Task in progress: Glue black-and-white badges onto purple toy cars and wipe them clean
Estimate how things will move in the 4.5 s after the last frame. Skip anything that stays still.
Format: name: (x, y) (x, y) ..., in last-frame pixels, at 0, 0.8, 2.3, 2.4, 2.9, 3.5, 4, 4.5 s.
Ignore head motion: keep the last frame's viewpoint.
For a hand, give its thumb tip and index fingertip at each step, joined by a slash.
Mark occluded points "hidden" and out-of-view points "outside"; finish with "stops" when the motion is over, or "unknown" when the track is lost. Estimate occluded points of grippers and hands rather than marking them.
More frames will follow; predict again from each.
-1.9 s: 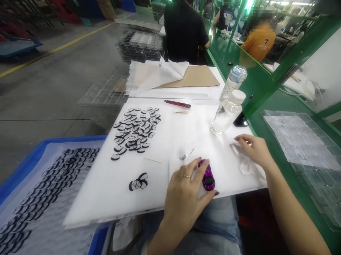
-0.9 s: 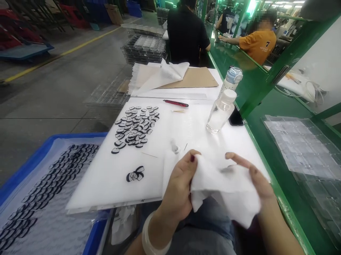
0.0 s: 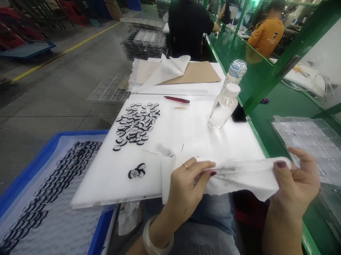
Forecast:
white wiping cloth: (246, 177) (236, 232) hidden hidden outside (283, 182) (245, 86) (250, 98)
left hand: (213, 169)/(215, 164) (250, 238)/(256, 233) unknown
right hand: (274, 160)/(287, 151) (248, 227)/(239, 234) outside outside outside (322, 162)/(310, 181) (232, 87)/(237, 81) (273, 92)/(260, 90)

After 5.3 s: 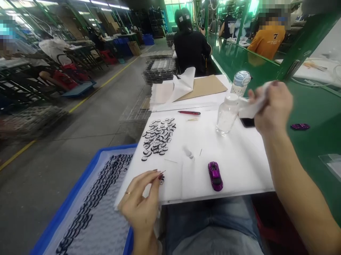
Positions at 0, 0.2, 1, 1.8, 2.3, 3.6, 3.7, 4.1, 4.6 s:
white wiping cloth: (256, 103) (220, 176) (215, 176) (236, 177) (233, 182) (241, 178) (233, 179) (233, 181) (250, 153)
black-and-white badge: (161, 174) (207, 178) (203, 177) (216, 179) stops
left hand: (159, 176)/(160, 173) (200, 182)/(209, 182) (201, 177)/(207, 172) (214, 182)/(215, 176) (215, 180)/(214, 171) (217, 187)/(217, 165) (216, 185)/(216, 164) (216, 185)/(215, 165) (219, 187)/(215, 164)
right hand: (268, 84)/(266, 98) (217, 171)/(223, 183) (216, 178)/(208, 176) (227, 174)/(224, 173) (224, 176)/(222, 176) (230, 174)/(227, 173) (226, 178)/(221, 175) (226, 180)/(221, 176) (243, 153)/(241, 151)

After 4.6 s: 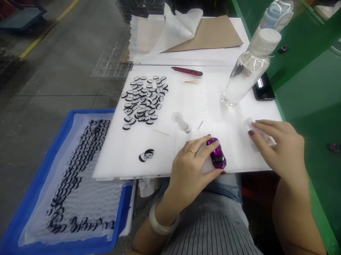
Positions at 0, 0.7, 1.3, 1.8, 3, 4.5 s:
purple toy car: (216, 153) (214, 154) (324, 175) stops
purple toy car: (335, 147) (335, 147) outside outside (218, 158) (218, 155)
clear glue syringe: (182, 123) (182, 123) (182, 123) (182, 123) (290, 146) (286, 183)
left hand: (219, 167)/(218, 142) (207, 153)/(217, 139) (214, 160)/(219, 148) (224, 169)/(220, 146) (221, 164)/(218, 140) (224, 164)/(216, 140)
right hand: (258, 132)/(255, 129) (229, 151)/(230, 146) (333, 166)/outside (339, 157)/outside outside/(281, 166) (256, 177)/(266, 192)

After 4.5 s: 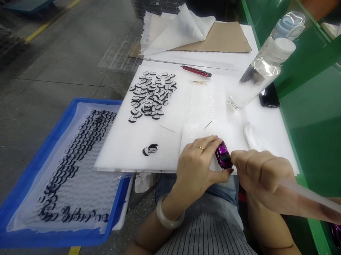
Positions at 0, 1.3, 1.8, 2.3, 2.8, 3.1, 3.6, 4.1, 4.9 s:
white wiping cloth: (255, 138) (252, 136) (254, 140) (274, 104) (292, 105) (286, 104) (320, 144) (230, 165) (230, 168)
clear glue syringe: (290, 186) (235, 115) stops
black-and-white badge: hidden hidden (150, 148) (176, 149) (199, 154) (198, 153) (197, 151) (220, 169) (224, 166)
left hand: (227, 165)/(222, 140) (161, 160)/(164, 154) (154, 144)/(158, 143) (171, 146)/(180, 148) (207, 153)/(191, 151) (206, 154)/(192, 149) (197, 154)/(198, 149) (220, 172)/(224, 161) (225, 166)/(226, 156)
right hand: (265, 176)/(271, 193) (253, 127)/(253, 129) (265, 129)/(265, 137) (275, 100)/(273, 106) (290, 101)/(286, 106) (289, 104)/(285, 106) (334, 122)/outside (242, 172)/(233, 169) (247, 179)/(240, 177)

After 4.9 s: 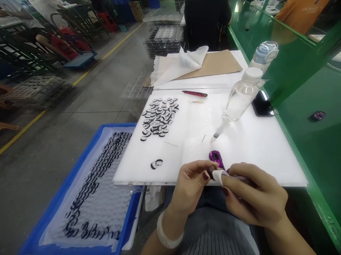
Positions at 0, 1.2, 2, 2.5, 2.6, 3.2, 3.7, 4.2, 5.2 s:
white wiping cloth: (223, 176) (234, 169) (233, 169) (234, 167) (234, 168) (231, 167) (224, 170) (273, 163) (274, 149)
purple toy car: (216, 160) (217, 164) (217, 164) (218, 164) (217, 165) (217, 165) (218, 168) (219, 167) outside
purple toy car: (318, 115) (318, 115) (318, 115) (318, 115) (318, 115) (318, 115) (318, 115) (318, 115) outside
black-and-white badge: (212, 172) (219, 169) (219, 169) (220, 170) (220, 170) (219, 169) (220, 171) (222, 170) hidden
left hand: (211, 172)/(214, 164) (215, 170)/(217, 160) (214, 168)/(215, 159) (213, 168)/(218, 159) (213, 167)/(218, 159) (215, 173)/(220, 158) (219, 176)/(222, 159) (218, 171)/(222, 159) (217, 174)/(222, 160)
right hand: (234, 184)/(225, 182) (227, 170)/(225, 165) (223, 167)/(225, 167) (226, 167)/(227, 170) (226, 168)/(227, 170) (222, 163)/(225, 168) (231, 174)/(225, 170) (266, 157)/(267, 150) outside

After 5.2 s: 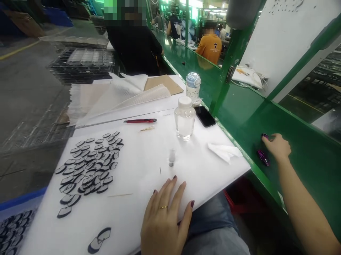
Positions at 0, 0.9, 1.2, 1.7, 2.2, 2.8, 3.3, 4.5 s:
purple toy car: (266, 137) (172, 204) (180, 203) (180, 200) (176, 205) (173, 205) (173, 204) (176, 203)
clear glue syringe: (172, 158) (172, 158) (178, 165) (216, 161) (227, 174) (209, 169) (211, 172) (215, 185)
left hand: (185, 202)/(184, 184) (174, 210)/(174, 195) (191, 217)/(192, 194) (195, 211)/(194, 182) (192, 208)/(183, 186) (192, 207)/(183, 186) (192, 206)/(182, 186) (196, 205)/(183, 187)
right hand: (263, 139)/(270, 140) (181, 182)/(178, 169) (170, 170)/(171, 174) (220, 162)/(213, 172) (219, 173)/(222, 187) (221, 159)/(213, 182) (222, 162)/(214, 184) (212, 195)/(218, 195)

